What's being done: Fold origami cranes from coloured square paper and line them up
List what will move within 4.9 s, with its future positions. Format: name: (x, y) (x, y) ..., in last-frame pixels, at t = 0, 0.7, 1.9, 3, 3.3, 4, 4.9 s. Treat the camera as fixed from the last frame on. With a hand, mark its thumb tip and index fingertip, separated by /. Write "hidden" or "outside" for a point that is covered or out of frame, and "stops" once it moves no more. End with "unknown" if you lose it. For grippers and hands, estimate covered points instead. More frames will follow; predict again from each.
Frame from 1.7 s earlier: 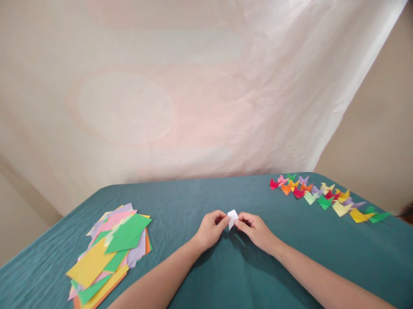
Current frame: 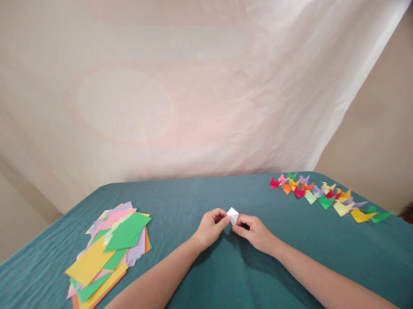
left hand: (231, 218)/(229, 221) (232, 219)/(229, 223) (228, 215)/(226, 218) (229, 217)/(228, 220) (230, 217)/(227, 211) (234, 224)/(234, 214) (232, 219)/(231, 208)
right hand: (233, 228)/(239, 234) (238, 216)/(237, 218) (236, 219)/(237, 224) (238, 215)/(239, 221) (238, 216)/(238, 219) (239, 215)/(237, 215) (240, 216)/(236, 212)

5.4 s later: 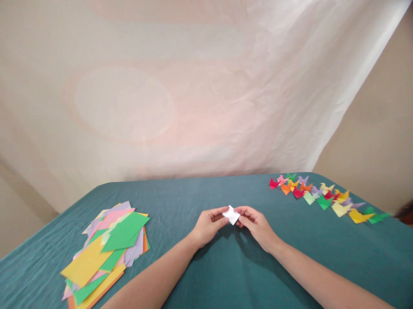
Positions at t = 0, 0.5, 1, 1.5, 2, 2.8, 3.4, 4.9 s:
small pale folded origami paper: (232, 215) (232, 216) (233, 218) (234, 221) (229, 224) stops
left hand: (231, 221)/(231, 209) (233, 224)/(232, 210) (235, 228)/(234, 212) (233, 223)/(240, 217) (225, 220)/(229, 219) (227, 225)/(231, 222) (228, 226)/(231, 220) (227, 225)/(228, 212)
right hand: (238, 217)/(235, 213) (237, 217)/(235, 215) (236, 218)/(236, 214) (236, 220)/(234, 217) (236, 224)/(231, 222) (238, 220)/(234, 223) (235, 220)/(231, 223) (230, 221)/(228, 219)

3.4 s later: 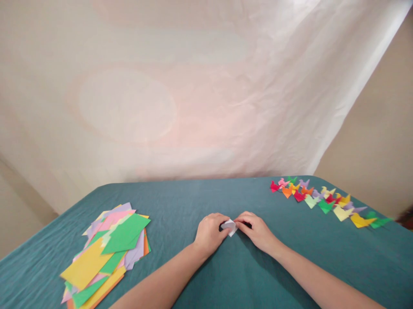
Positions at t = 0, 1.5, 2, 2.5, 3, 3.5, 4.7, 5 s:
left hand: (230, 229)/(232, 223) (229, 228)/(230, 214) (231, 231)/(230, 216) (233, 221)/(231, 216) (230, 224)/(233, 220) stops

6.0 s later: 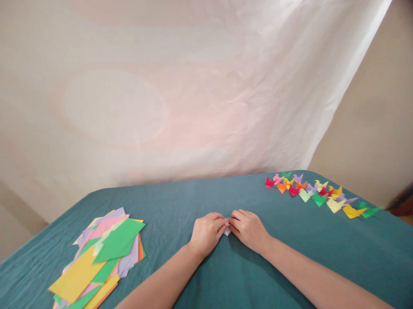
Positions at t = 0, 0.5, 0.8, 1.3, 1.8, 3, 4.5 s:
right hand: (229, 223)/(230, 225) (230, 224)/(230, 226) (230, 224)/(231, 227) (237, 222)/(231, 223) (236, 223)/(232, 226) (234, 229)/(230, 228) (239, 227)/(234, 230)

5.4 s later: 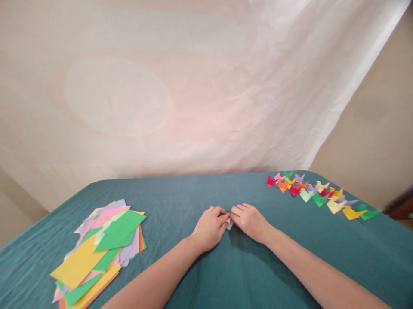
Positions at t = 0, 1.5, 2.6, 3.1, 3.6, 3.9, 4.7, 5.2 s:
left hand: (227, 223)/(231, 220) (223, 227)/(233, 221) (224, 230)/(233, 221) (224, 230)/(232, 222) (224, 230)/(233, 221) (224, 231)/(233, 219) (224, 227)/(232, 224) (222, 226)/(234, 222)
right hand: (232, 218)/(235, 221) (236, 222)/(233, 225) (234, 225)/(229, 228) (232, 230)/(230, 233) (234, 232)/(231, 239) (242, 215)/(234, 221) (233, 223)/(233, 228) (231, 233)/(234, 240)

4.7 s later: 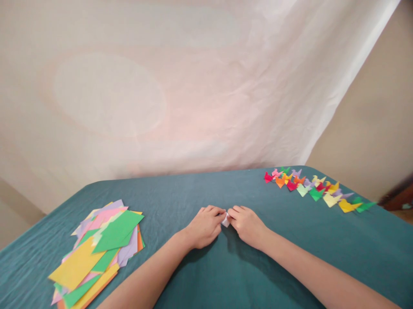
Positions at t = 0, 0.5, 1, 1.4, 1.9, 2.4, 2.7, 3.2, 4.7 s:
left hand: (221, 224)/(229, 221) (219, 223)/(231, 219) (221, 224)/(231, 217) (222, 223)/(231, 218) (221, 221)/(227, 215) (222, 222)/(227, 214) (222, 222)/(227, 214) (222, 222)/(226, 214) (219, 220)/(225, 211)
right hand: (230, 220)/(231, 225) (229, 230)/(232, 236) (236, 216)/(228, 224) (236, 219)/(227, 224) (232, 220)/(224, 214) (232, 218)/(226, 213) stops

